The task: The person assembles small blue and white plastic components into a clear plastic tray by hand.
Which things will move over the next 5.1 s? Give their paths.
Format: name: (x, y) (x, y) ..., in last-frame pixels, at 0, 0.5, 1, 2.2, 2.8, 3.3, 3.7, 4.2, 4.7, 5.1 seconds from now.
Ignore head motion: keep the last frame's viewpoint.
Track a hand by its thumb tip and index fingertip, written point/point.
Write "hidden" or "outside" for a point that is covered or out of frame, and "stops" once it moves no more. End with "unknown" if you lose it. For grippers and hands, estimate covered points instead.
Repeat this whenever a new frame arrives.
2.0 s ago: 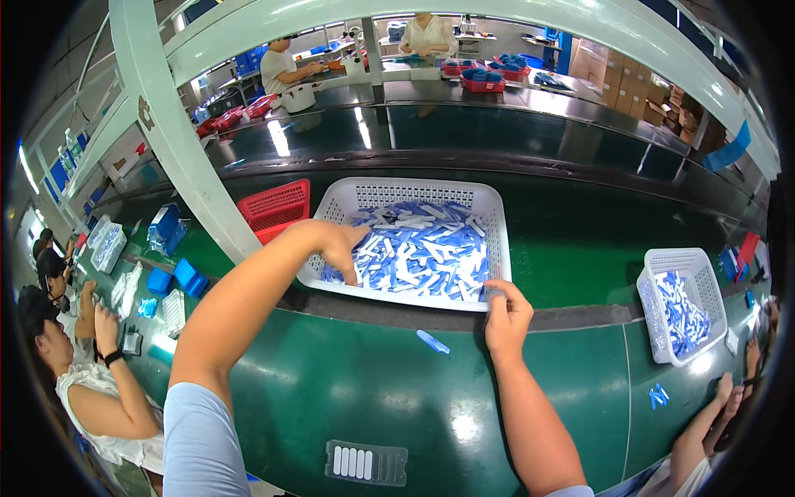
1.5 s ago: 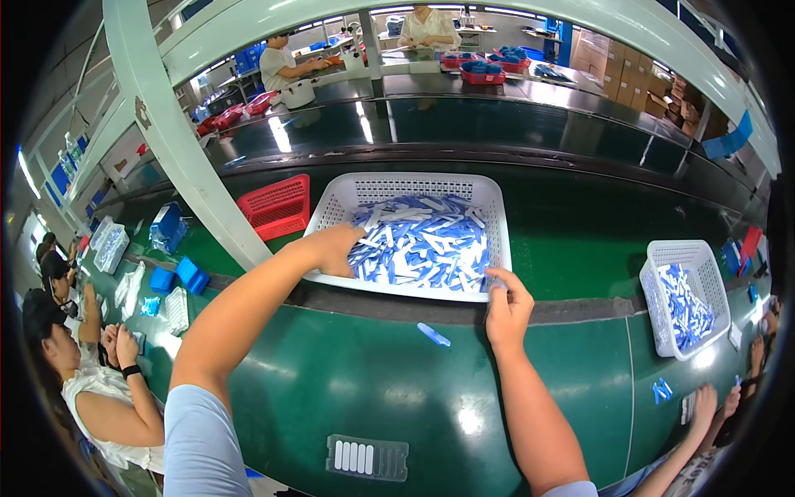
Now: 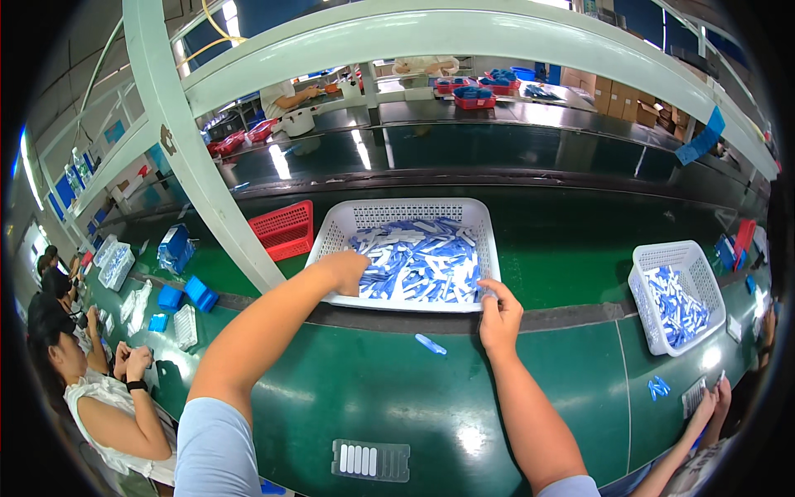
handful of blue and white components: hidden (360, 254) (355, 234) (367, 395) (347, 410) (350, 413) (348, 416) (351, 426) (357, 422) (364, 422)
left hand: (351, 289)/(360, 269) (367, 272)/(357, 267) (363, 252)/(360, 242) (397, 409)/(401, 381) (375, 416)/(380, 407) (378, 425)/(372, 421) (375, 404)/(380, 405) (370, 402)/(370, 400) (382, 405)/(382, 403) (381, 403)/(389, 399)
right hand: (488, 296)/(480, 284) (487, 297)/(481, 283) (486, 296)/(481, 283) (374, 393)/(343, 377) (334, 457)/(315, 381) (349, 464)/(316, 396) (351, 460)/(323, 388) (358, 430)/(332, 388) (357, 435)/(332, 391) (370, 427)/(336, 384)

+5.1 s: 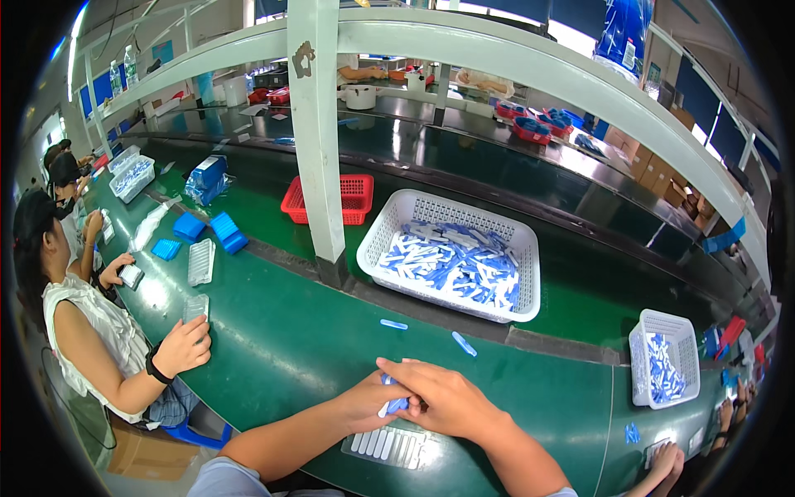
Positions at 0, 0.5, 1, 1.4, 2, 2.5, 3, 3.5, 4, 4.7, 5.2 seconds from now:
handful of blue and white components: (393, 404) (397, 405) (396, 405) (393, 403) (394, 408) (399, 408) (386, 331) (390, 327) (373, 440) (329, 464) (340, 472)
left hand: (415, 387)/(422, 385) (420, 387)/(429, 376) (418, 393)/(426, 384) (414, 391)/(422, 384) (413, 392)/(424, 376) (416, 387)/(424, 379) (388, 334)/(393, 318) (401, 331)/(399, 326) (403, 455)/(396, 454) (341, 473)/(364, 459) (356, 487)/(370, 479)
right hand: (401, 409)/(385, 360) (395, 409)/(381, 358) (398, 409)/(382, 363) (400, 402)/(382, 360) (396, 405)/(380, 366) (398, 413)/(376, 372) (440, 407)/(448, 350) (464, 469)/(478, 442) (414, 448)/(411, 434) (408, 441)/(405, 419) (376, 473)/(378, 464)

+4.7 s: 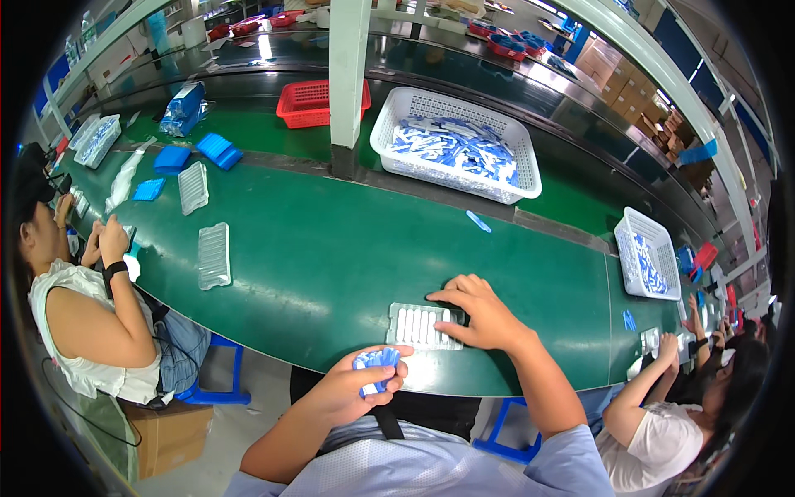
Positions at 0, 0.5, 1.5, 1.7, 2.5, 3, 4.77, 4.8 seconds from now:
clear plastic tray with components: (425, 327) (425, 327) (425, 327) (425, 327) (425, 327) (423, 328) (261, 212) (261, 212)
handful of blue and white components: (375, 367) (388, 373) (395, 382) (382, 377) (208, 302) (230, 318) (188, 211) (191, 202)
clear ribbed plastic tray: (214, 256) (214, 256) (214, 256) (214, 256) (214, 256) (234, 277) (370, 301) (380, 294)
blue and white plastic component: hidden (410, 369) (422, 375) (473, 318) (451, 330) hidden hidden hidden
left hand: (392, 372)/(408, 353) (409, 385)/(418, 374) (422, 393)/(427, 383) (408, 386)/(413, 375) (227, 296)/(215, 276) (248, 313)/(232, 293) (203, 211)/(188, 204) (203, 201)/(185, 195)
right hand: (443, 326)/(437, 302) (429, 361)/(428, 350) (435, 355)/(432, 344) (490, 306)/(486, 309) (455, 332)/(453, 294) (434, 356)/(421, 324) (387, 336)/(369, 307) (396, 328)/(381, 298)

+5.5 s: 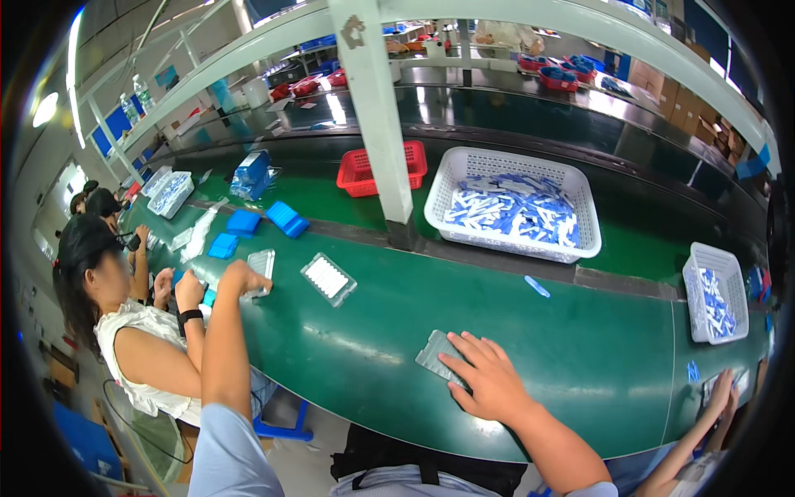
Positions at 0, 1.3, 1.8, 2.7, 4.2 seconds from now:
handful of blue and white components: hidden (413, 353) (382, 383) (453, 367) (404, 337)
clear ribbed plastic tray: (443, 358) (524, 346) (522, 346) (546, 345) (565, 348)
clear ribbed plastic tray: (258, 272) (434, 332) (418, 372) (475, 379) (489, 362)
clear ribbed plastic tray: hidden (459, 328) (448, 328) (448, 328) (433, 327)
left hand: (266, 292)/(248, 290) (422, 372)/(401, 348) (384, 396)/(403, 356) (442, 367)/(488, 357) (418, 355)/(410, 324)
right hand: (457, 385)/(446, 358) (526, 368)/(529, 326) (526, 366)/(527, 331) (548, 366)/(547, 320) (480, 385)/(509, 333)

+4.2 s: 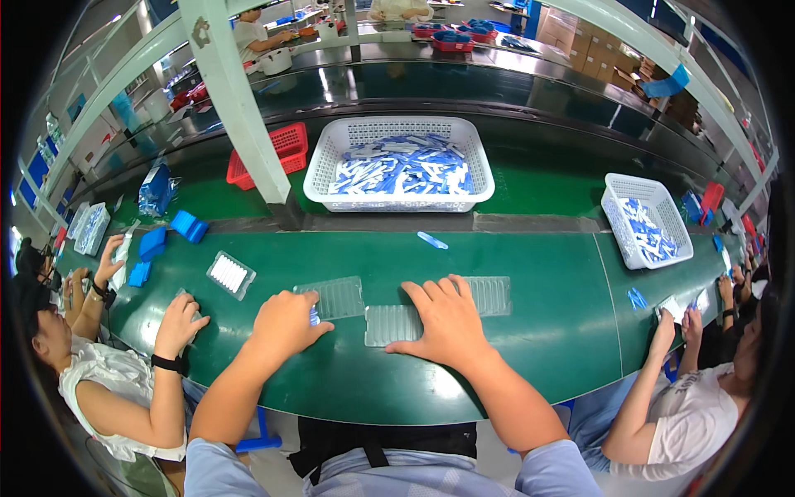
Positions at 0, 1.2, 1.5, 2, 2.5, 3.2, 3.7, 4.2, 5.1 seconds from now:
handful of blue and white components: (313, 317) (298, 318) (306, 312) (359, 457) (363, 445) (402, 356) (363, 368) (315, 366) (293, 364)
clear ribbed plastic tray: (329, 299) (333, 317) (338, 314) (331, 314) stops
blue and white plastic component: hidden hidden hidden hidden hidden hidden (387, 370) (333, 376) (326, 308)
left hand: (330, 332)/(316, 303) (319, 343)/(317, 298) (326, 338)/(321, 295) (383, 461)/(384, 463) (385, 451)/(387, 451) (417, 362)/(434, 342) (378, 376)/(392, 358) (330, 371)/(343, 353) (304, 367)/(315, 351)
right hand: (397, 351)/(413, 292) (426, 344)/(424, 297) (430, 343)/(427, 291) (506, 330)/(507, 298) (489, 335)/(484, 289) (488, 331)/(490, 295) (396, 367)/(389, 354) (339, 366)/(335, 349) (328, 305)/(328, 302)

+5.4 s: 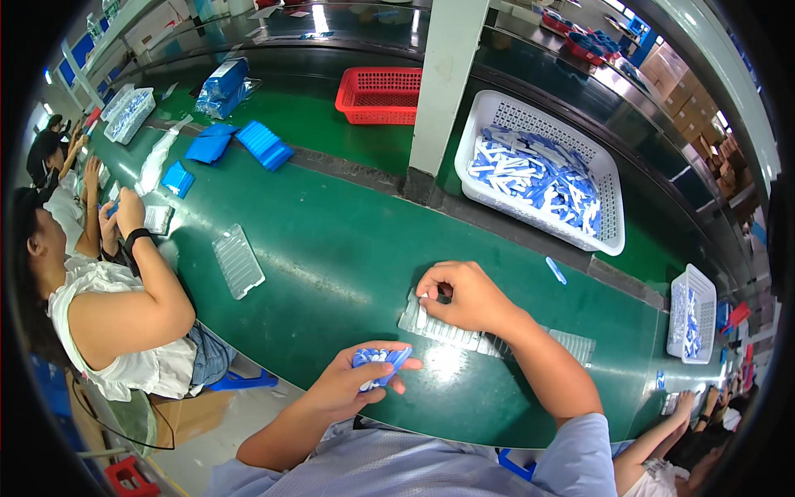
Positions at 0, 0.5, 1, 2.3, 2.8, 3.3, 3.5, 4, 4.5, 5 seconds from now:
handful of blue and white components: (378, 362) (375, 355) (361, 352) (381, 361) (375, 360) (389, 367) (379, 363) (380, 364) stops
blue and white plastic component: (395, 364) (395, 355) (433, 316) (427, 312) stops
blue and white plastic component: hidden hidden (379, 353) (436, 315) stops
blue and white plastic component: hidden hidden hidden (409, 352) (440, 319) stops
blue and white plastic component: hidden hidden hidden hidden (400, 353) (456, 323) (457, 322) (446, 320) stops
blue and white plastic component: hidden hidden hidden hidden hidden (409, 367) (398, 361) (399, 362) (461, 328) (456, 323)
blue and white plastic component: hidden hidden hidden hidden hidden hidden hidden hidden (422, 364) (462, 406)
left hand: (393, 368)/(408, 347) (391, 360)/(404, 340) (379, 350)/(392, 337) (400, 366)/(415, 349) (395, 362)/(407, 345) (411, 373)/(422, 357) (401, 366)/(412, 351) (401, 367)/(414, 351) (412, 377)/(425, 362) (407, 371)/(418, 357)
right hand: (429, 304)/(427, 295) (425, 312)/(432, 287) (437, 341)/(441, 328) (422, 349)/(424, 337) (440, 348)/(456, 341) (466, 321)/(467, 319) (465, 320)/(467, 317) (452, 351)/(450, 336) (474, 333)/(478, 338) (466, 348)/(466, 337)

